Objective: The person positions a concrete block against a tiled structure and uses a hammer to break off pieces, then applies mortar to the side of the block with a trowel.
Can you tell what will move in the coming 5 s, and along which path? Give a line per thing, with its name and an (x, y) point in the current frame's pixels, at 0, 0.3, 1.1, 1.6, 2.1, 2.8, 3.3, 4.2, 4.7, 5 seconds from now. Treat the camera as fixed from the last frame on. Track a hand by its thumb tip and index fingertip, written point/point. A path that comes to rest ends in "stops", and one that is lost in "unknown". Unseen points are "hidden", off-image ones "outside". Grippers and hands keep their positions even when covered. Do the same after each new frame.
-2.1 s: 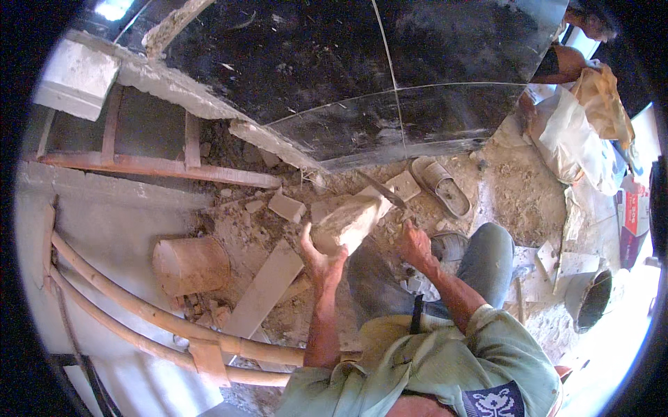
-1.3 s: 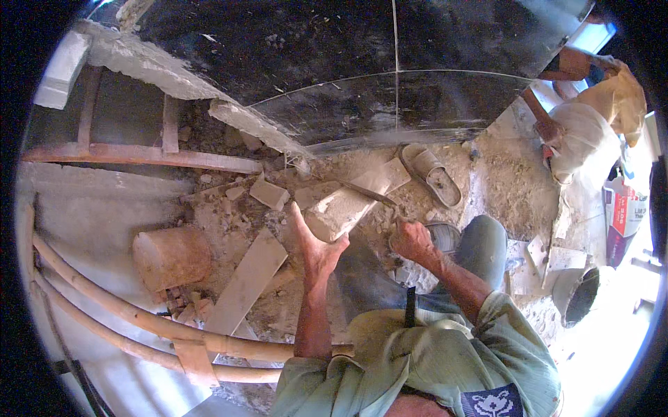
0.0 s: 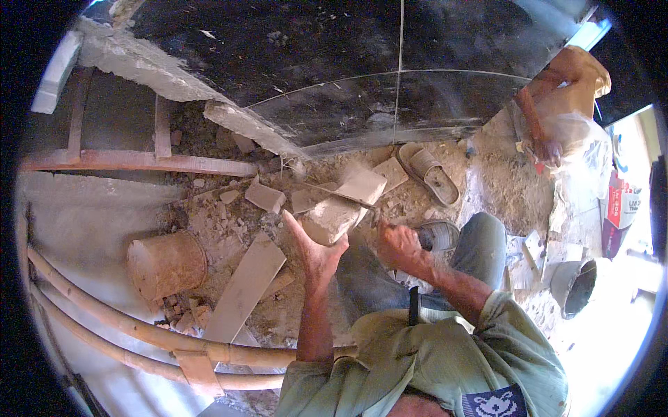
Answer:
long pale concrete block: (344, 206) (339, 207) (340, 203) (336, 207) (335, 203) (334, 195) (336, 192) (333, 191) (338, 192) (336, 195)
metal trowel with wooden handle: (350, 199) (360, 200) (373, 180) (369, 186) (368, 194) (339, 206) (350, 193) (347, 195) (362, 189) (340, 204)
left hand: (344, 234)/(283, 211) (344, 232)/(280, 210) (340, 229)/(281, 200) (334, 237)/(281, 207) (331, 229)/(287, 199) (325, 210)/(281, 187) (339, 208)/(293, 186) (336, 206)/(290, 185) (339, 217)/(294, 191) (337, 222)/(294, 195)
right hand: (381, 242)/(384, 231) (380, 243)/(384, 235) (391, 221)/(391, 204) (396, 224)/(396, 210) (390, 233)/(393, 222) (375, 249)/(380, 236) (382, 238)/(388, 223) (387, 236)/(389, 217) (398, 235)/(400, 222) (390, 238)/(386, 222)

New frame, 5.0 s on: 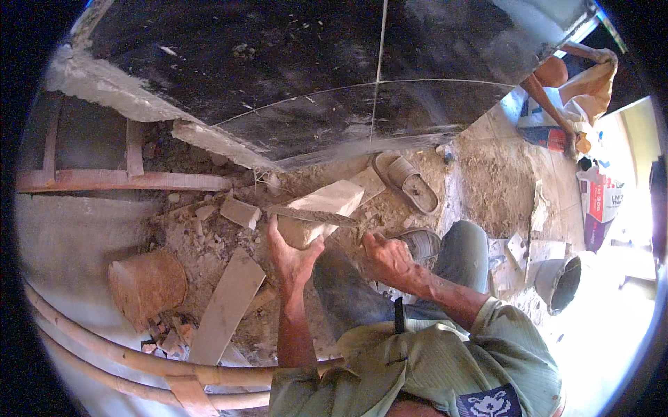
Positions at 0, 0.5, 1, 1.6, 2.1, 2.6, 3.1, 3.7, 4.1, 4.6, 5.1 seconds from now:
long pale concrete block: (318, 212) (322, 218) (336, 214) (323, 233) (339, 224) (359, 223) (364, 247) (341, 267) (327, 244) (326, 233) (326, 231)
metal trowel with wooden handle: (322, 218) (368, 183) (377, 180) (398, 190) (520, 258) (518, 248) (449, 207) (387, 225) (347, 252) (346, 234) (344, 245)
left hand: (320, 240)/(274, 212) (314, 251)/(271, 225) (311, 250)/(279, 226) (289, 267)/(284, 254) (295, 252)/(290, 239) (311, 261)/(295, 241) (334, 288)/(318, 275) (349, 308)/(347, 304) (339, 283)/(335, 277) (328, 259)/(308, 235) (333, 258)/(297, 233)
right hand: (374, 252)/(370, 236) (383, 222)/(383, 211) (388, 209)/(391, 202) (398, 249)/(402, 241) (491, 286)/(492, 285) (494, 286)/(496, 285) (445, 266)/(447, 259) (415, 271)/(421, 260) (392, 284)/(394, 275) (378, 277)/(384, 265) (375, 288)/(379, 277)

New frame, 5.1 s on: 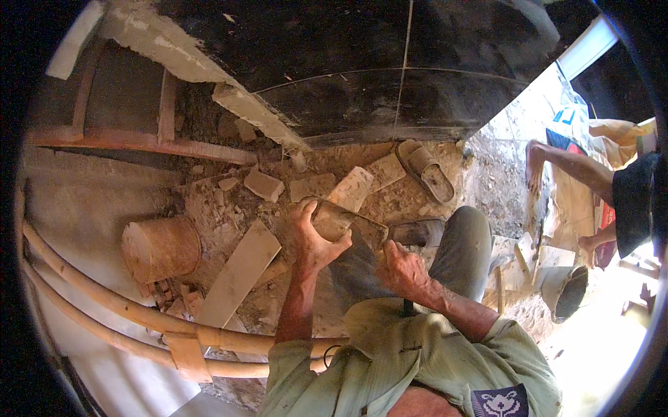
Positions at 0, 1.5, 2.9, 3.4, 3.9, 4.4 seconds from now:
long pale concrete block: (342, 202) (346, 193) (334, 201) (337, 194) (340, 192) (339, 189)
metal trowel with wooden handle: (358, 218) (383, 186) (354, 193) (355, 196) (335, 216) (349, 211)
left hand: (346, 229)/(315, 201) (341, 230)/(314, 208) (335, 233)/(310, 214) (339, 218)/(311, 193) (346, 217)/(311, 194) (336, 218)/(308, 207)
right hand: (384, 263)/(389, 252) (391, 227)/(395, 214) (389, 230)/(389, 214) (384, 239)/(389, 221) (377, 264)/(382, 251) (383, 247)/(384, 237)

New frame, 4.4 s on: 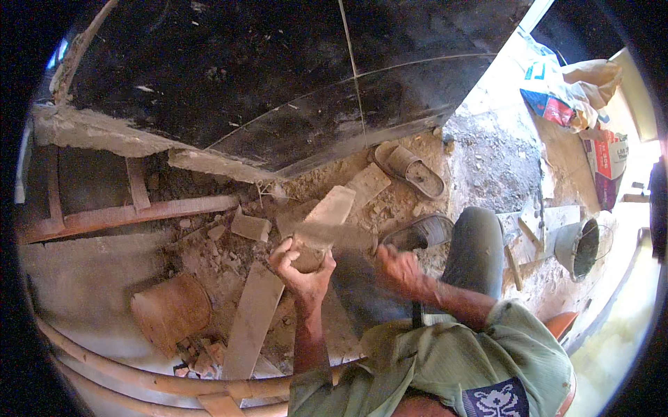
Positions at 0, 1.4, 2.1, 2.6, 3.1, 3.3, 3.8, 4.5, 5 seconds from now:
long pale concrete block: (323, 224) (363, 221) (495, 199) (496, 204) (508, 202) (506, 200) (523, 215) (507, 212) (524, 213)
metal trowel with wooden handle: (340, 237) (521, 237) (519, 226) (519, 226) (534, 232) (557, 232) (590, 266) (574, 260) (575, 260)
left hand: (327, 253)/(295, 253) (310, 278)/(301, 260) (473, 243)/(446, 221) (460, 245)/(444, 221) (469, 230)/(462, 218) (478, 231)/(463, 216) (503, 241)/(481, 220) (482, 247)/(463, 225) (500, 243)/(485, 222)
right hand: (384, 263)/(383, 253) (504, 264)/(501, 263) (517, 271)/(529, 267) (510, 260)/(520, 255) (520, 261)/(524, 259) (546, 271)/(550, 267) (585, 288)/(586, 287) (575, 270)/(574, 270) (579, 275)/(577, 279)

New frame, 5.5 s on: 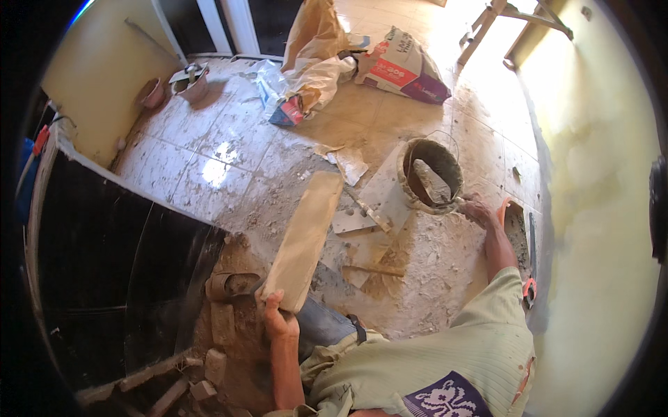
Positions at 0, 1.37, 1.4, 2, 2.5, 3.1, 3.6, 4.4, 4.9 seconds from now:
long pale concrete block: (304, 242) (308, 251) (307, 249) (301, 249) (301, 253) (294, 258) (308, 248) (316, 249) (314, 247)
metal trowel with wooden handle: (435, 186) (345, 216) (345, 215) (362, 178) (457, 181) (431, 191) (437, 183) (374, 181) (390, 168)
left hand: (280, 293)/(272, 279) (276, 293)/(271, 277) (275, 293)/(270, 277) (269, 296)/(263, 280) (266, 310)/(258, 293) (263, 319)/(260, 300) (274, 305)/(268, 285) (276, 288)/(271, 272) (274, 292)/(269, 275)
right hand: (461, 204)/(463, 209) (401, 206)/(394, 200) (402, 204)/(396, 198) (420, 188)/(418, 179) (482, 191)/(483, 188) (446, 192)/(449, 192) (461, 201)/(460, 204) (437, 185)/(431, 176) (449, 179)/(442, 168)

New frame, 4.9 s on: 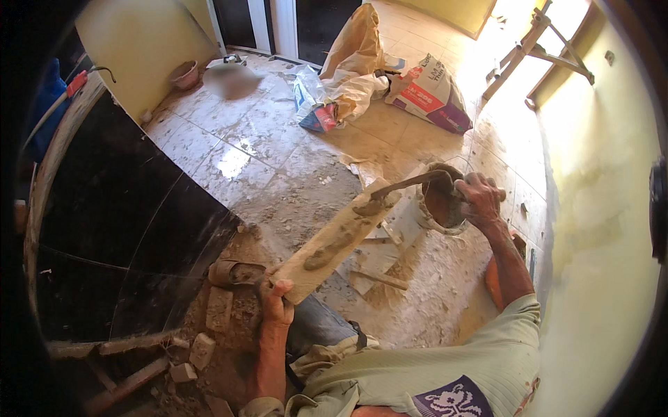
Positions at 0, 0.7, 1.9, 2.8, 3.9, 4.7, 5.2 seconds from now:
long pale concrete block: (332, 244) (327, 244) (326, 244) (330, 248) (320, 257) (317, 249) (313, 245)
metal trowel with wooden handle: (412, 182) (408, 198) (408, 184) (407, 165) (384, 188) (341, 260) (322, 274)
left hand: (287, 281)/(283, 264) (286, 284)/(282, 268) (287, 287)/(283, 272) (289, 290)/(284, 275) (285, 297)/(280, 283) (293, 287)/(286, 275) (293, 282)/(286, 271)
right hand: (464, 199)/(459, 188) (451, 217)/(448, 207) (451, 209)/(456, 197) (458, 182)/(453, 174) (434, 208)/(435, 195) (388, 278)/(395, 267) (373, 288)/(378, 273)

